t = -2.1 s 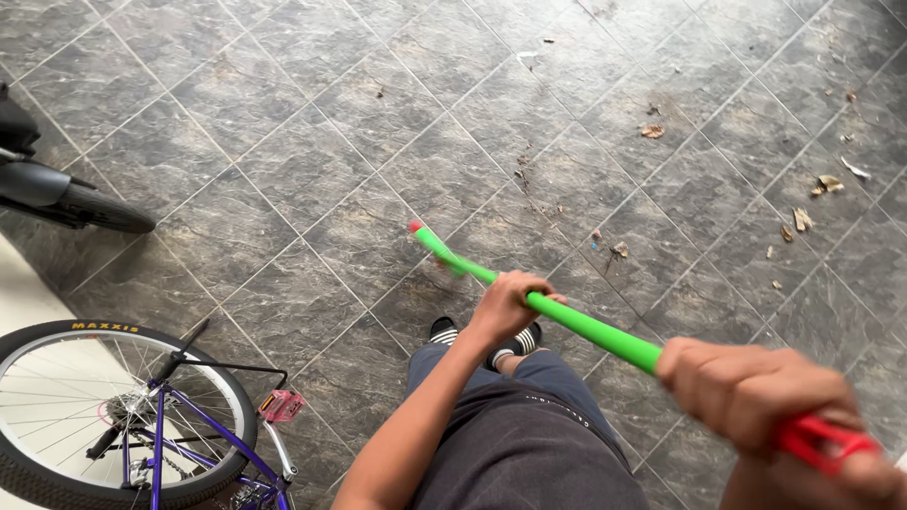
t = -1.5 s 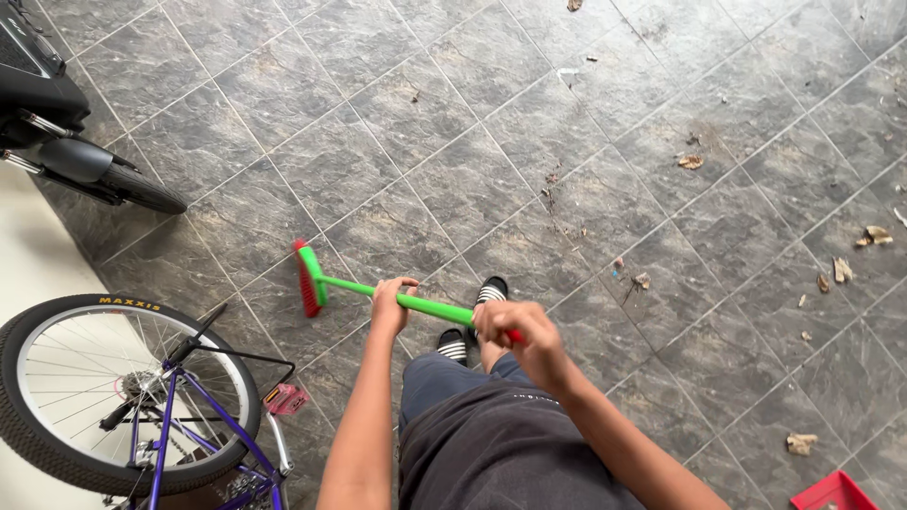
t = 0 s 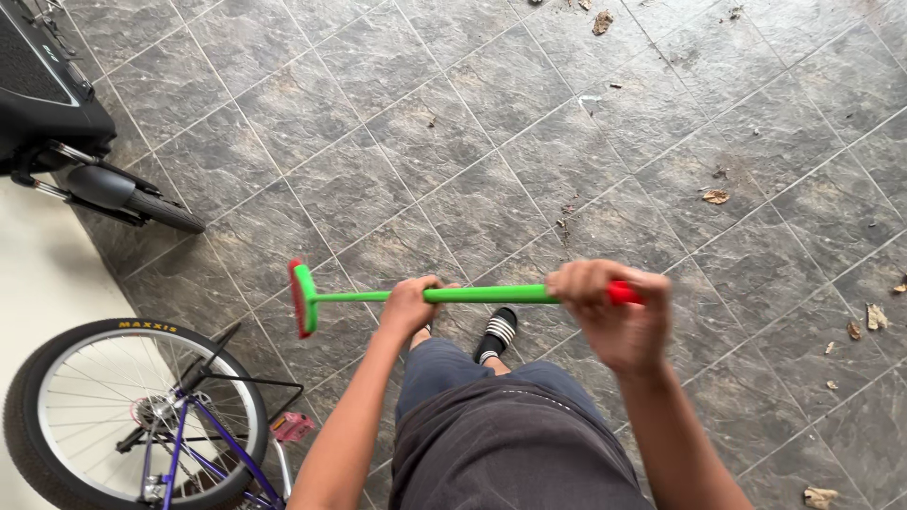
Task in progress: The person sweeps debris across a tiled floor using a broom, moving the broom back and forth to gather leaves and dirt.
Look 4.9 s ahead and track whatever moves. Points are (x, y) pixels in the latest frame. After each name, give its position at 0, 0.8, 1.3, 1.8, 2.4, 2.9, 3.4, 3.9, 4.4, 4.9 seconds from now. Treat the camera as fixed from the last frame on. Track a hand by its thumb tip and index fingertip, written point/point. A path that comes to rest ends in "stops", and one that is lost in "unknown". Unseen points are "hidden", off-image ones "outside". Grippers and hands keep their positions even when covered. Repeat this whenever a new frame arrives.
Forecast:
green and red broom: (446, 295) (551, 282) (611, 288) (473, 248) (527, 241) (620, 266) (630, 288) (705, 324) (649, 312) (664, 318)
left hand: (449, 295)/(440, 290) (564, 284)/(560, 283) (626, 299)/(614, 299) (476, 255)/(461, 262) (546, 262)/(542, 266) (636, 291)/(623, 293) (635, 292)/(622, 294) (699, 341)/(672, 336) (645, 330)/(621, 328) (663, 342)/(639, 336)
right hand: (635, 269)/(610, 306) (655, 339)/(655, 371) (851, 469)/(763, 467) (648, 236)/(607, 263) (587, 271)/(575, 306) (836, 418)/(731, 403) (732, 363)/(702, 377) outside (789, 428)/(749, 438) outside

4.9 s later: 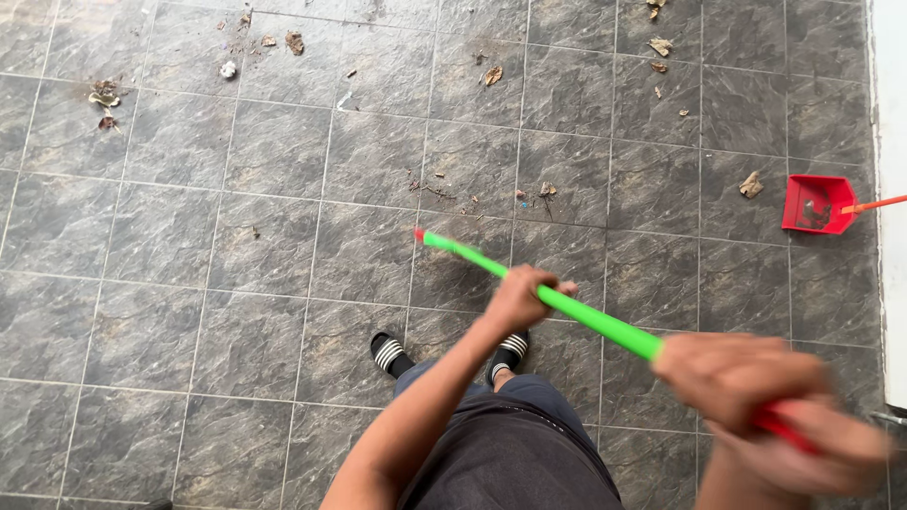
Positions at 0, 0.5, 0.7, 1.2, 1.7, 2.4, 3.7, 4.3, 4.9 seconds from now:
green and red broom: (556, 299) (532, 319) (510, 303) (560, 330) (502, 300) (413, 314) (397, 328) (326, 354) (350, 319)
left hand: (574, 290)/(556, 298) (548, 306)/(534, 311) (531, 288)/(514, 294) (578, 322)/(565, 331) (523, 281)/(504, 288) (428, 318)/(418, 312) (422, 322)/(412, 318) (351, 335)/(347, 332) (409, 293)/(407, 289)
right hand: (792, 417)/(756, 433) (638, 430)/(629, 426) (567, 451)/(575, 432) (822, 377)/(780, 409) (564, 446)/(569, 427) (572, 249)/(532, 301) (594, 295)/(552, 337) (402, 320)/(382, 360) (303, 478)/(339, 467)

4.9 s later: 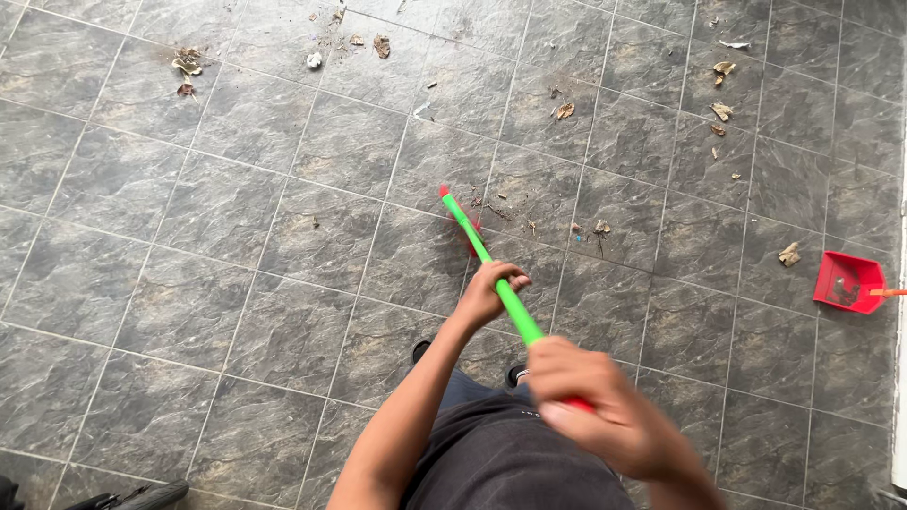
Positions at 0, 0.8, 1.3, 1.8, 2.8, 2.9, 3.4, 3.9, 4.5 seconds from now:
green and red broom: (506, 293) (415, 331) (476, 282) (515, 246) (380, 277) (396, 266) (465, 242) (415, 271) (439, 272)
left hand: (527, 281)/(522, 278) (412, 324)/(409, 324) (478, 270)/(478, 269) (520, 232)/(519, 235) (402, 270)/(401, 267) (421, 259)/(422, 257) (496, 232)/(497, 237) (438, 268)/(435, 274) (460, 269)/(460, 269)
right hand: (552, 417)/(570, 415) (510, 267)/(516, 298) (574, 266)/(595, 288) (641, 293)/(642, 296) (467, 232)/(477, 271) (486, 237)/(497, 278) (511, 323)/(531, 329) (606, 192)/(571, 256) (535, 251)/(544, 290)

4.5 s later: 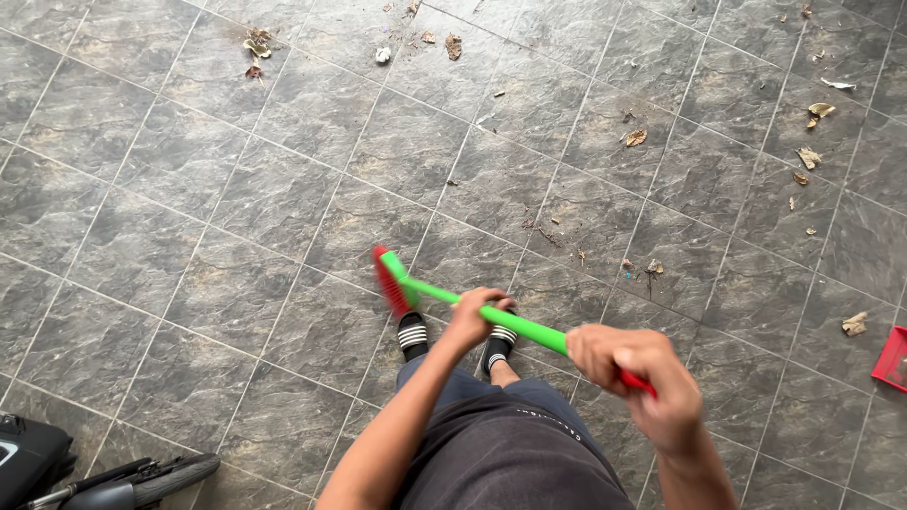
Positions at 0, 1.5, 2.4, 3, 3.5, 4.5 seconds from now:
green and red broom: (496, 316) (507, 292) (512, 294) (549, 286) (580, 269) (373, 259)
left hand: (509, 303)/(508, 302) (511, 287)/(507, 283) (515, 279)/(499, 302) (555, 271)/(549, 274) (598, 257)/(586, 265) (399, 249)/(398, 249)
right hand: (627, 347)/(626, 384) (619, 259)/(629, 298) (712, 235)/(641, 283) (707, 287)/(657, 313) (807, 354)/(700, 343) (444, 257)/(429, 280)

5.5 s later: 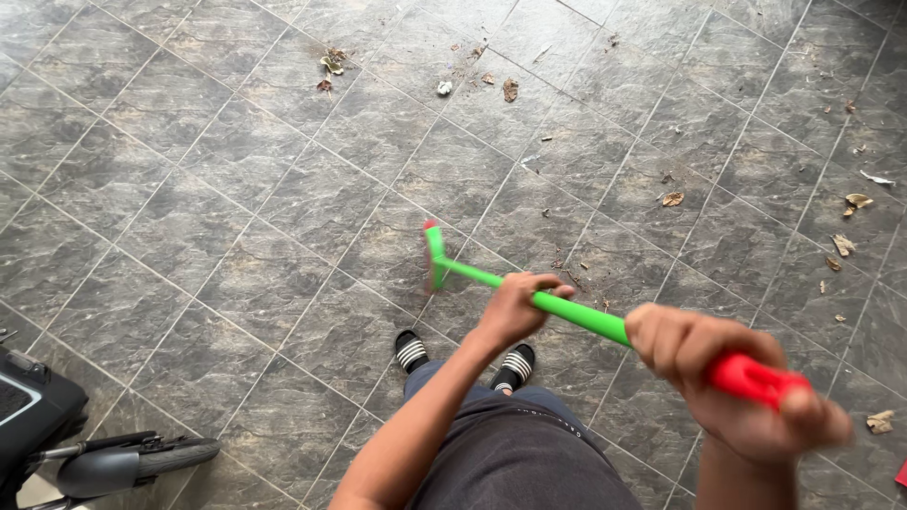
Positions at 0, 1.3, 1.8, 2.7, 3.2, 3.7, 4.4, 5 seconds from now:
green and red broom: (547, 303) (566, 320) (458, 309) (522, 306) (483, 304) (349, 308) (426, 236) (347, 235)
left hand: (572, 291)/(567, 294) (596, 316)/(590, 320) (474, 302)/(469, 302) (556, 305)/(556, 301) (515, 299)/(505, 309) (368, 298)/(361, 300) (472, 238)/(469, 239) (365, 239)/(362, 247)
right hand: (790, 379)/(698, 389) (596, 421)/(605, 411) (625, 283)/(582, 326) (512, 373)/(530, 388) (689, 327)/(620, 359) (420, 266)/(423, 303) (441, 280)/(468, 294) (425, 175)/(424, 218)

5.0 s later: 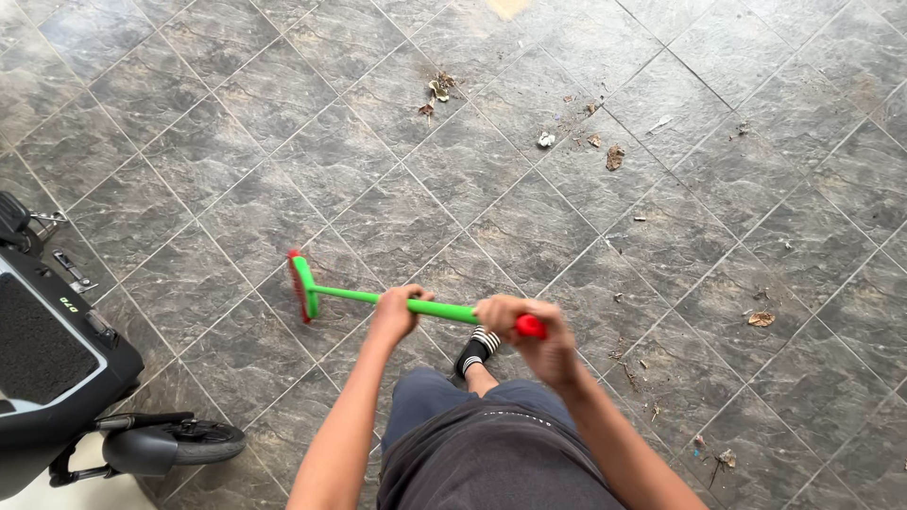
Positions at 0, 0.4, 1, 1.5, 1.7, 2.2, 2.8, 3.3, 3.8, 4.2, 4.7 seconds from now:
green and red broom: (421, 306) (456, 277) (523, 275) (414, 251) (357, 242) (434, 270) (499, 299) (443, 285) (537, 350) (587, 363) (468, 287)
left hand: (431, 293)/(426, 298) (470, 277)/(468, 273) (567, 291)/(561, 290) (450, 258)/(445, 266) (385, 248)/(379, 252) (463, 293)/(466, 287) (530, 327)/(535, 324) (455, 294)/(456, 290) (550, 359)/(549, 355) (605, 371)/(604, 369) (476, 307)/(483, 293)
right hand: (533, 300)/(519, 342) (537, 294)/(527, 328) (497, 333)/(520, 356) (564, 262)/(524, 298) (452, 219)/(427, 254) (526, 304)/(503, 340) (390, 392)/(427, 414) (571, 337)/(530, 351) (648, 460)/(608, 490) (552, 492)/(573, 497) (659, 386)/(593, 402)

